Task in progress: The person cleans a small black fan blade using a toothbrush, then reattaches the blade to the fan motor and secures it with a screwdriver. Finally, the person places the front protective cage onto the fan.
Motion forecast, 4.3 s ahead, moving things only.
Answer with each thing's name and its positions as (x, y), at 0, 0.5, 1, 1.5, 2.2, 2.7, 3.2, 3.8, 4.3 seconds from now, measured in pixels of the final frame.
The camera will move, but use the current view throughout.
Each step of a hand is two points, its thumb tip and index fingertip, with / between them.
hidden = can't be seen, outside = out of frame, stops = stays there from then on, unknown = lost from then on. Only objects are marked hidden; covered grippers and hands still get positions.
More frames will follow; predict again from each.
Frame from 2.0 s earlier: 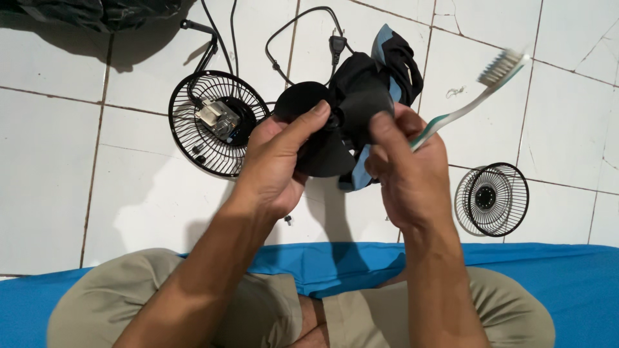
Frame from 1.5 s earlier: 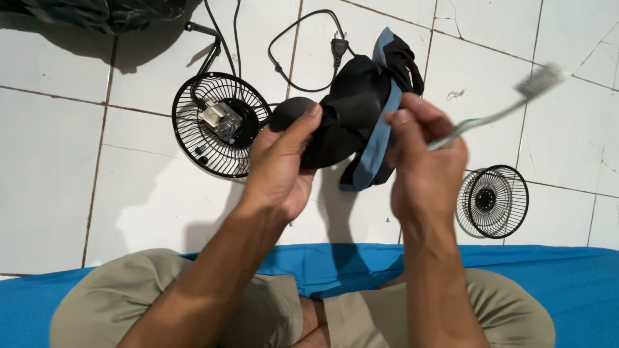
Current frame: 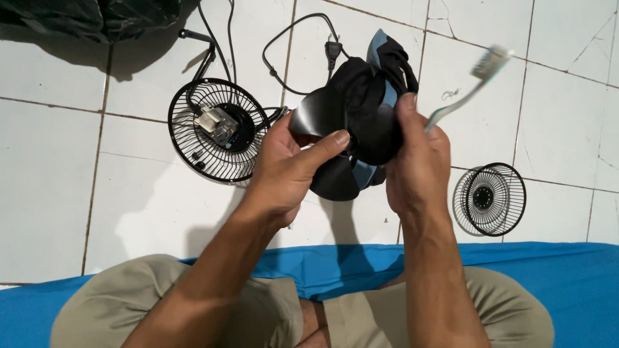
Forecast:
black three-blade fan propeller: (346, 138) (347, 139) (346, 130) (348, 119) (377, 114) (360, 127) (311, 101) (303, 110) (305, 107)
teal and white toothbrush: (455, 104) (460, 103) (439, 96) (439, 93) (471, 97) (451, 97) (360, 123) (353, 139) (350, 137)
left hand: (344, 138)/(337, 116) (348, 141)/(341, 124) (344, 142)/(335, 121) (333, 139)/(334, 118) (291, 101)/(281, 78) (308, 107)/(346, 100) (279, 93)/(291, 79) (285, 98)/(291, 101) (277, 92)/(293, 79)
right hand: (409, 95)/(390, 113) (414, 100)/(394, 113) (366, 123)/(388, 105) (396, 107)/(391, 107) (415, 104)/(411, 115) (398, 110)/(394, 110) (375, 128)/(361, 144) (357, 141)/(362, 142) (354, 145)/(363, 130)

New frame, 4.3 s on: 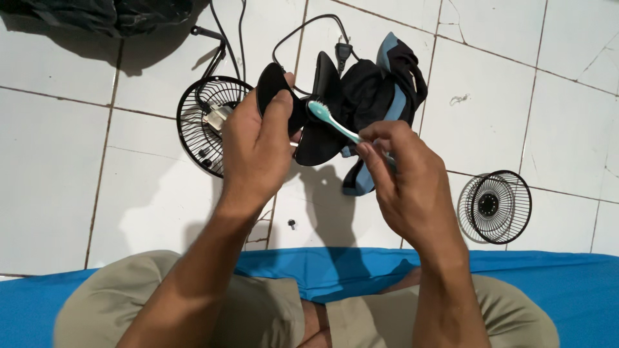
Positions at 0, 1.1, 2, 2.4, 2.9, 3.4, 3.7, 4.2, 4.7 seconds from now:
black three-blade fan propeller: (311, 108) (317, 102) (308, 113) (292, 171) (307, 134) (310, 132) (314, 136) (313, 129) (301, 112)
teal and white toothbrush: (356, 139) (349, 141) (354, 145) (344, 164) (385, 129) (380, 128) (386, 120) (370, 124) (361, 132)
left hand: (284, 93)/(299, 81) (282, 93)/(298, 78) (291, 96)/(301, 85) (301, 148)/(307, 146) (285, 113)/(298, 106) (287, 114)/(299, 106) (289, 117)/(303, 111) (288, 113)/(304, 109) (274, 101)/(288, 93)
right hand: (360, 147)/(369, 133) (355, 148)/(358, 147) (361, 152)/(363, 144) (362, 164)/(355, 158) (396, 135)/(403, 125) (392, 134)/(396, 126) (392, 125)/(395, 121) (377, 134)/(378, 131) (376, 139)/(374, 140)

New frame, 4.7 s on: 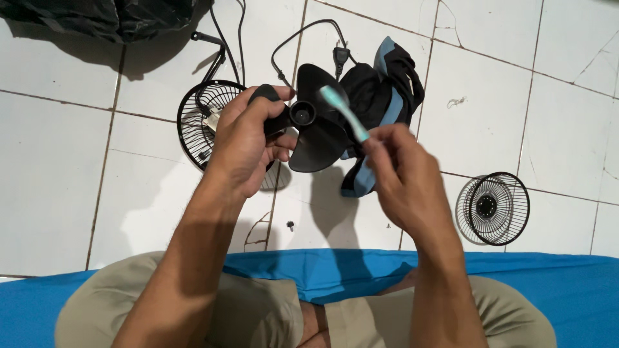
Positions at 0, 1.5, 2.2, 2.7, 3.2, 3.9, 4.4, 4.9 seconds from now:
black three-blade fan propeller: (302, 114) (288, 95) (306, 127) (309, 138) (314, 133) (331, 114) (310, 98) (284, 76)
teal and white toothbrush: (361, 133) (380, 130) (387, 138) (384, 153) (402, 123) (397, 124) (366, 113) (367, 143)
left hand: (275, 103)/(289, 96) (258, 93)/(267, 81) (283, 113)/(290, 109) (294, 119)/(297, 117) (289, 119)/(301, 116) (291, 107)/(312, 103) (295, 102)/(287, 110) (275, 91)/(269, 99)
right hand: (375, 141)/(374, 141) (392, 135)/(392, 135) (393, 142)/(399, 138) (393, 156)/(395, 150) (410, 129)/(412, 127) (379, 138)/(371, 139) (375, 141)/(377, 115) (388, 160)/(380, 139)

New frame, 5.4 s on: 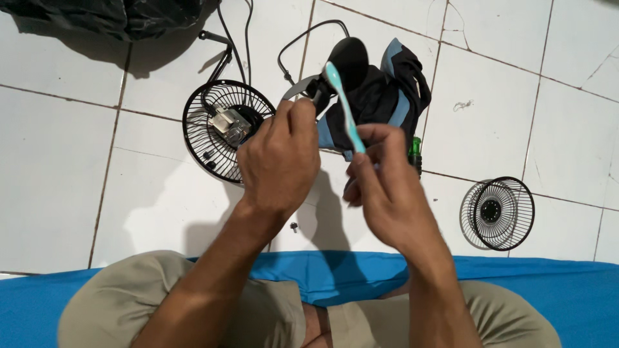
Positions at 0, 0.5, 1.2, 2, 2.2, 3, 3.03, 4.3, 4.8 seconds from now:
black three-blade fan propeller: (324, 85) (332, 79) (375, 98) (336, 102) (337, 102) (336, 95) (336, 96) (345, 117) (320, 129)
teal and white toothbrush: (353, 130) (420, 108) (465, 100) (365, 133) (377, 141) (377, 125) (382, 123) (420, 107) (412, 118)
left hand: (305, 115)/(303, 122) (296, 108)/(302, 90) (305, 111)/(337, 118) (305, 107)/(312, 117) (306, 109)/(314, 118) (298, 102)/(304, 109) (297, 102)/(304, 110) (340, 129)/(336, 107) (328, 129)/(321, 115)
right hand: (356, 157)/(359, 137) (400, 126)/(398, 130) (417, 117)/(419, 123) (372, 138)/(377, 146) (389, 147)/(396, 160) (393, 133)/(389, 147) (398, 131)/(393, 145) (377, 132)/(381, 128) (419, 140)/(403, 134)

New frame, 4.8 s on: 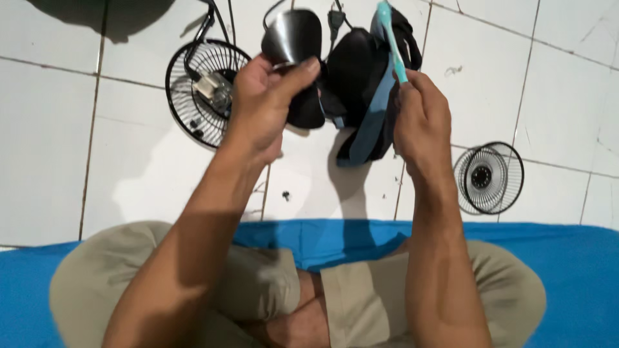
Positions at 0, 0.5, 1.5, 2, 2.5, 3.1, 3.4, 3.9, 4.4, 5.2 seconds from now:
black three-blade fan propeller: (308, 70) (322, 114) (328, 118) (317, 113) (324, 110) (340, 95) (348, 88) (356, 85) stops
teal and white toothbrush: (398, 60) (317, 85) stops
small metal screw: hidden hidden hidden hidden hidden (398, 110) (380, 92) hidden hidden (396, 85)
left hand: (316, 66)/(307, 56) (319, 109)/(316, 101) (348, 117)/(337, 108) (331, 116)/(319, 108) (338, 108)/(328, 99) (353, 108)/(340, 88) (361, 97)/(345, 77) (354, 95)/(345, 73) (358, 95)/(350, 76) (357, 101)/(338, 74)
right hand: (404, 85)/(389, 83) (405, 125)/(404, 119) (421, 131)/(416, 129) (435, 125)/(428, 124) (406, 141)/(414, 138) (404, 108)/(408, 111) (387, 97)/(386, 95) (379, 96)/(377, 87) (376, 98)/(376, 93) (410, 82)/(411, 67)

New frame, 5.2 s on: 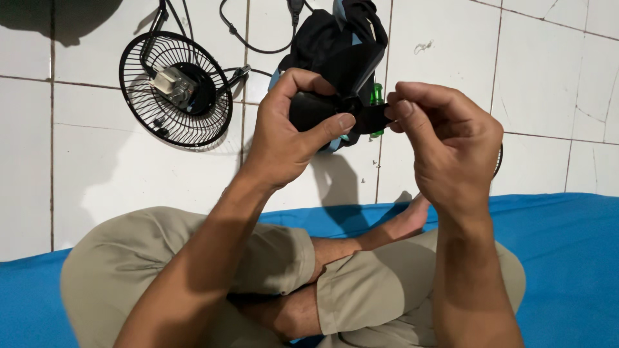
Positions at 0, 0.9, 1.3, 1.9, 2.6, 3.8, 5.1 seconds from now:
black three-blade fan propeller: (350, 104) (361, 109) (362, 106) (361, 103) (348, 99) (340, 114) (349, 96)
green-handled screwdriver: (376, 104) (376, 104) (376, 104) (376, 104) (376, 104) (378, 105) (409, 132)
small metal screw: (387, 104) (372, 113) (372, 112) (371, 109) (352, 103) (341, 118) (360, 99)
left hand: (349, 121)/(329, 94) (364, 135)/(343, 96) (366, 131)/(341, 92) (364, 126)/(339, 90) (345, 112)/(325, 71) (339, 129)/(324, 93) (343, 116)/(329, 94)
right hand: (401, 102)/(401, 87) (372, 126)/(381, 109) (373, 124)/(381, 111) (369, 119)/(376, 104) (356, 121)/(361, 90) (371, 117)/(389, 88) (365, 106)/(379, 99)

